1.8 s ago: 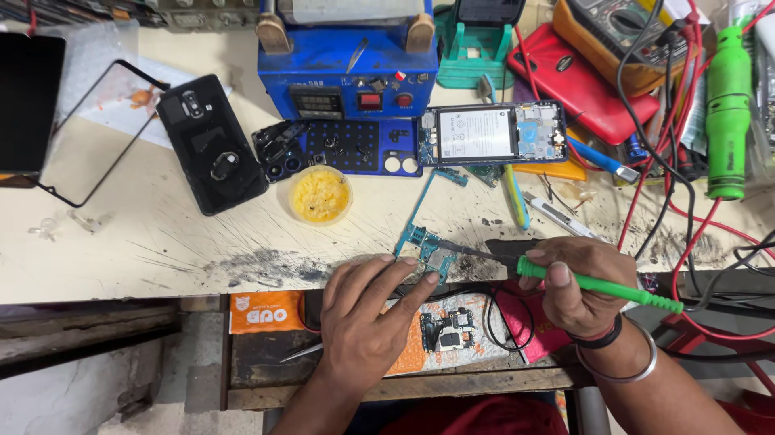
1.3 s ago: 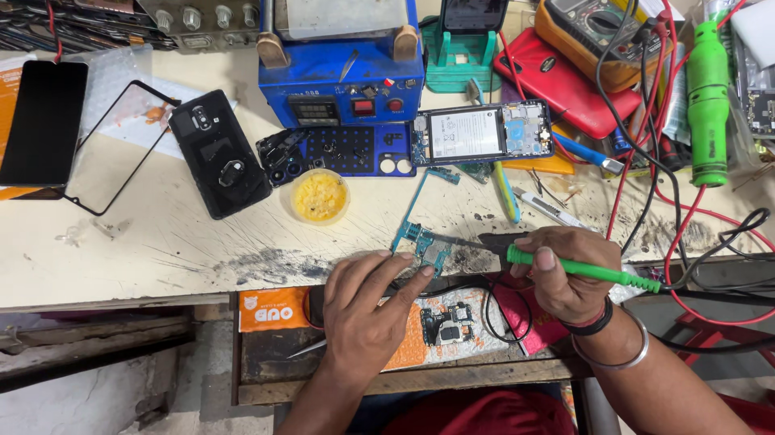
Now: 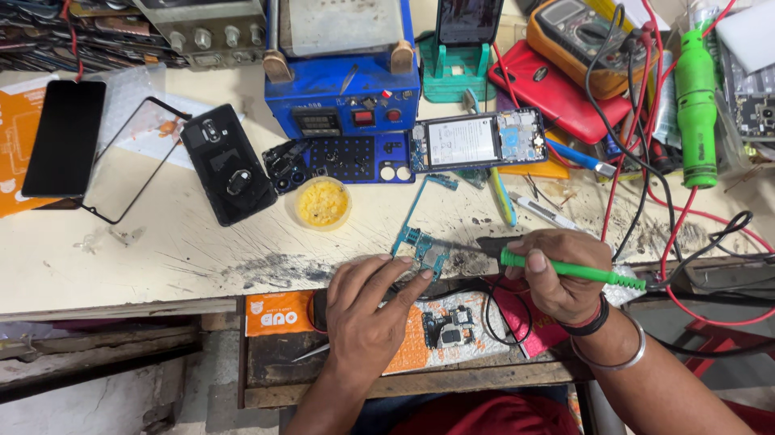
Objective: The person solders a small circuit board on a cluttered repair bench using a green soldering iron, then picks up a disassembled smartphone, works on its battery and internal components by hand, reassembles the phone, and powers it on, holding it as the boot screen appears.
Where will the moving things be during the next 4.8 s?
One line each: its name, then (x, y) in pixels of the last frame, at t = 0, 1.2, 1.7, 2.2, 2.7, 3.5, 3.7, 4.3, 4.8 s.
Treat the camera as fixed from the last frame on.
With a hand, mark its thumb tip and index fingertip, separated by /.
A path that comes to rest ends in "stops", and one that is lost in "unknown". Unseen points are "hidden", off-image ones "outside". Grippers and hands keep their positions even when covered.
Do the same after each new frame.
green soldering iron: (538, 263) (553, 262) (559, 261) (561, 263) stops
teal circuit board with long arm: (419, 244) (435, 246) (439, 245) stops
left hand: (409, 287)/(429, 271) (423, 287)/(446, 271) (425, 288)/(448, 273) (427, 289)/(451, 273) stops
right hand: (534, 248)/(526, 256) (551, 248)/(543, 259) (557, 246)/(548, 259) (559, 247)/(552, 260) (563, 249)/(553, 262) (567, 249)/(555, 258) (567, 249)/(555, 259) (569, 246)/(554, 251) unknown

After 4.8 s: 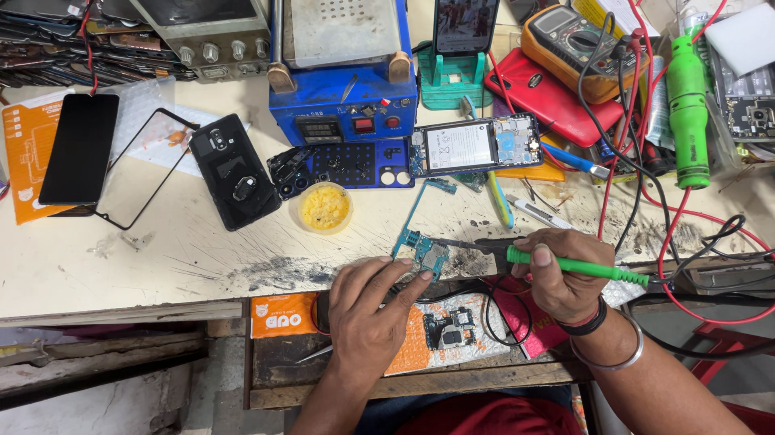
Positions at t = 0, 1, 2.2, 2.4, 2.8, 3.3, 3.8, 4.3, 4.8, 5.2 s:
green soldering iron: (542, 262) (540, 262) (536, 259) (536, 261) (540, 264) (541, 266) (542, 272) (545, 277) stops
teal circuit board with long arm: (420, 245) (421, 245) (421, 243) (421, 243) (424, 245) (425, 247) (428, 254) (430, 258) stops
left hand: (410, 287)/(429, 273) (411, 286)/(430, 273) (410, 286)/(431, 270) (409, 286)/(430, 270) (413, 289)/(432, 274) (412, 293)/(434, 277) (415, 300)/(437, 283) (417, 303)/(438, 286) stops

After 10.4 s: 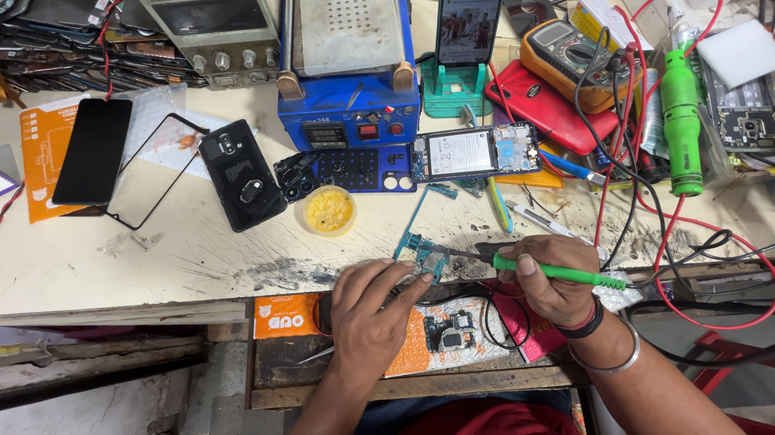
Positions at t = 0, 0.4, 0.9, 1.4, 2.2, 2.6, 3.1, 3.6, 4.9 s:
right hand: (523, 252)/(517, 261) (522, 245)/(509, 249) (508, 248)/(503, 252) (510, 250)/(503, 256) (510, 248)/(505, 253) (510, 249)/(503, 254) (509, 249)/(504, 256) (520, 249)/(509, 252) (534, 256)/(523, 263)

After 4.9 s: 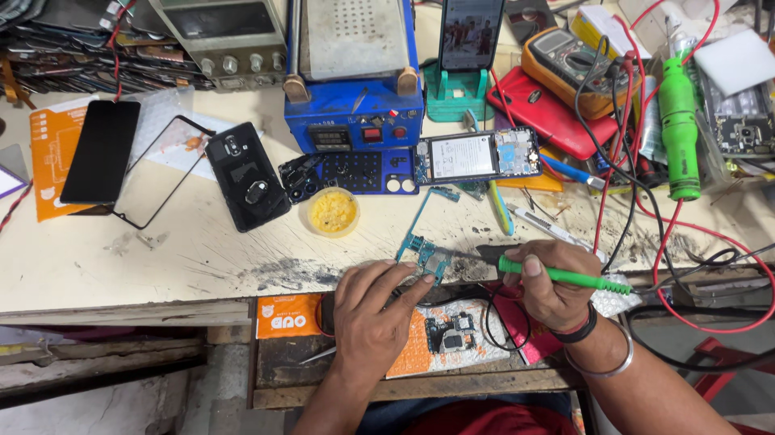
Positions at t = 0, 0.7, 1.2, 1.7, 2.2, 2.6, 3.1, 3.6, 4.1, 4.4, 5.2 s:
green soldering iron: (530, 271) (533, 271) (534, 272) (531, 271) (532, 272) (536, 273) (614, 284) outside outside outside hidden
teal circuit board with long arm: (424, 250) (427, 253) (428, 253) (428, 252) (428, 252) (432, 254) (430, 264) (440, 292) (405, 265) (414, 266) (364, 311)
left hand: (410, 294)/(430, 277) (412, 295)/(433, 278) (411, 297)/(434, 278) (413, 298)/(434, 279) (414, 298)/(434, 280) (415, 297)/(437, 281) (412, 314)/(432, 293) (418, 338)/(435, 324) (394, 299)/(400, 290) (402, 300)/(410, 292) (363, 338)/(362, 341)
right hand: (532, 253)/(521, 260) (535, 255)/(522, 262) (535, 253)/(520, 259) (532, 256)/(520, 261) (533, 256)/(521, 263) (536, 257)/(524, 260) (624, 278)/(606, 264) outside outside outside outside

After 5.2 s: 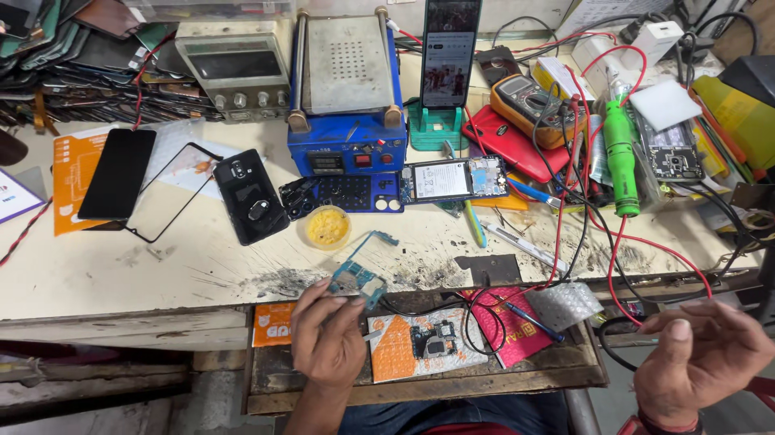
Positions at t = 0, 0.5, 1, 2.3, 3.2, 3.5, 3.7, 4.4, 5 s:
teal circuit board with long arm: (360, 275) (230, 290) (309, 278) (213, 238) (203, 235) stops
opened black smartphone without battery: (672, 152) (672, 152) (672, 152) (672, 152) (663, 143) (670, 127) (683, 104) (452, 355) (416, 385)
white phone battery with yellow edges: hidden hidden hidden hidden hidden (629, 369) (629, 369) (570, 322) (527, 287)
left hand: (358, 298)/(358, 297) (221, 318)/(229, 319) (309, 303)/(306, 303) (230, 274)/(230, 256) (352, 307)/(357, 298) (349, 311)/(355, 302) (348, 316)/(355, 305) (463, 365)/(444, 294) (409, 355)/(417, 335)
right hand: (680, 322)/(720, 316) (645, 316)/(671, 312) (606, 317)/(622, 306) (613, 275)/(618, 266) (627, 150)/(700, 125) (646, 141)/(691, 121) (723, 99)/(732, 94) (511, 318)/(467, 303) (527, 300)/(552, 287)

